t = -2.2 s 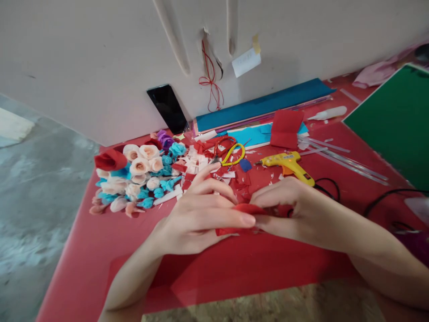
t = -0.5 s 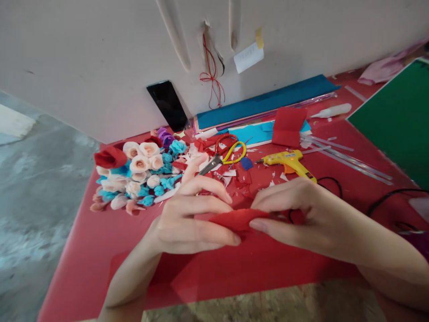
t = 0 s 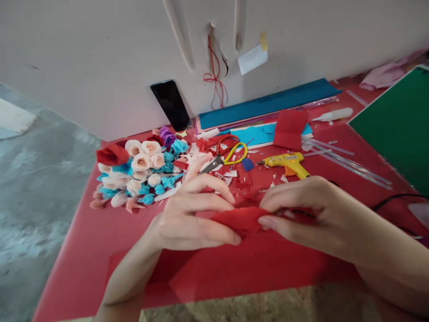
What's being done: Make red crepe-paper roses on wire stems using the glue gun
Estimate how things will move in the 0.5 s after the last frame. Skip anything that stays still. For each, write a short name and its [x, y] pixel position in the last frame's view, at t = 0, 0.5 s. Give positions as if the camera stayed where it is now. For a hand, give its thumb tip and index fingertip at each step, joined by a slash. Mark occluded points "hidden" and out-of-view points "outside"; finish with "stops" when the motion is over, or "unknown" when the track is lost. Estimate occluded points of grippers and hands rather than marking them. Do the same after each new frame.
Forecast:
red crepe-paper rose on wire stem: [240, 220] [234, 209]
left hand: [233, 229]/[238, 239] [224, 223]/[229, 229]
right hand: [259, 217]/[270, 233] [263, 235]/[265, 224]

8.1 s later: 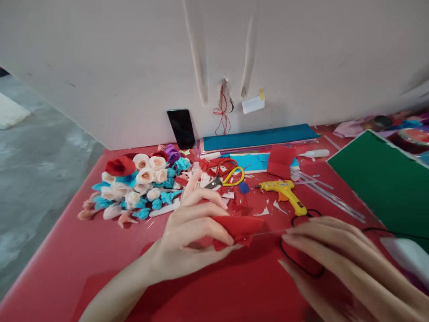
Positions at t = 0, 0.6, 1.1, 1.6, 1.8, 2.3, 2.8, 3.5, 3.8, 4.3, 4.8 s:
red crepe-paper rose on wire stem: [236, 229] [245, 243] [247, 245] [248, 243] [252, 248] [258, 264] [261, 242] [252, 239] [249, 234] [254, 226] [254, 233]
left hand: [233, 237]/[229, 244] [241, 246]/[236, 255] [244, 251]/[240, 264] [243, 255]/[240, 263] [247, 257]/[241, 263] [247, 266]/[245, 276] [255, 258]/[253, 210] [260, 251]/[249, 238] [259, 246]/[250, 236] [254, 241]/[250, 229] [256, 246]/[250, 233]

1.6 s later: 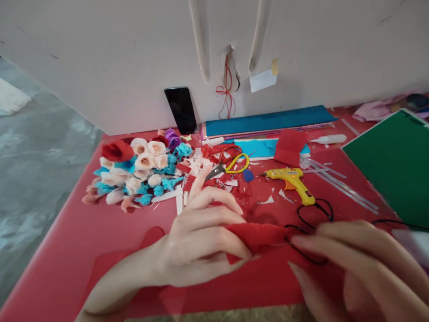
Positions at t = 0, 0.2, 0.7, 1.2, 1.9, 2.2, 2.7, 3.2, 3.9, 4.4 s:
red crepe-paper rose on wire stem: [255, 237] [258, 242] [264, 259] [269, 237] [259, 232] [255, 227] [261, 218] [260, 225] stops
left hand: [248, 250]/[245, 259] [253, 254]/[246, 259] [252, 263]/[250, 271] [261, 252]/[261, 200] [267, 246]/[255, 231] [267, 240]/[257, 229] [261, 234]/[257, 221] [263, 239]/[256, 225] [257, 237]/[260, 228] [258, 239]/[259, 227]

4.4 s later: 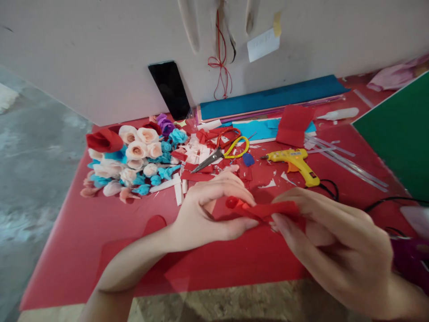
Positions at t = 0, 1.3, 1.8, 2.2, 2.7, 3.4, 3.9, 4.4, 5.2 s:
red crepe-paper rose on wire stem: [259, 210] [251, 205] [249, 201] [257, 193] [259, 191] [258, 189] [259, 202] [260, 199] [256, 197]
left hand: [256, 225]/[257, 213] [255, 214]/[253, 207] [252, 206]/[245, 209] [250, 201]/[250, 199] [257, 206]/[249, 213] [256, 206]/[246, 211] [263, 220]/[252, 214] [261, 221]/[253, 216] [261, 220]/[248, 221]
right hand: [279, 218]/[279, 228] [269, 213]/[270, 219] [262, 208]/[261, 212] [267, 205]/[274, 214] [266, 211]/[292, 231] unknown

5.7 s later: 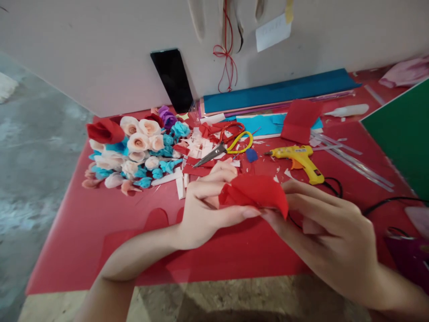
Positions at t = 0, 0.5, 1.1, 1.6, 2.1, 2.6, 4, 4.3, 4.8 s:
red crepe-paper rose on wire stem: [256, 193] [254, 189] [246, 175] [235, 162] [250, 176] [255, 176] [165, 123] [207, 144] [165, 118]
left hand: [259, 215]/[248, 207] [260, 208]/[244, 208] [253, 197]/[229, 201] [237, 181]/[222, 188] [254, 194]/[242, 196] [249, 195]/[256, 198] [168, 144]/[179, 162] [203, 163]/[203, 162] [170, 138]/[174, 147]
right hand: [269, 205]/[267, 215] [258, 207]/[264, 210] [281, 198]/[274, 199] [279, 161]/[281, 168] [251, 207]/[249, 220] [254, 208]/[255, 225] [248, 178]/[235, 171] [207, 171]/[198, 167] [234, 185]/[236, 193]

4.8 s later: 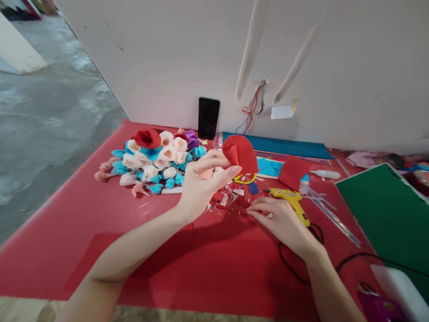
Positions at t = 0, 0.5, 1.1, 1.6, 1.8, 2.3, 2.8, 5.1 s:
red crepe-paper rose on wire stem: [240, 156] [259, 179] [272, 200] [267, 206] [266, 205] [262, 208] [314, 201] [195, 203]
left hand: [240, 167]/[237, 172] [261, 192]/[254, 195] [274, 214]/[269, 215] [274, 217]/[276, 215] [274, 216]/[272, 216] [276, 221]/[274, 215] [284, 276]/[275, 277] [307, 266]/[325, 289]
right hand: [250, 208]/[250, 216] [262, 210]/[254, 202] [268, 217]/[264, 234] [269, 221]/[267, 239] [270, 221]/[267, 239] [274, 223]/[274, 234] [309, 214]/[312, 236] [215, 215]/[226, 230]

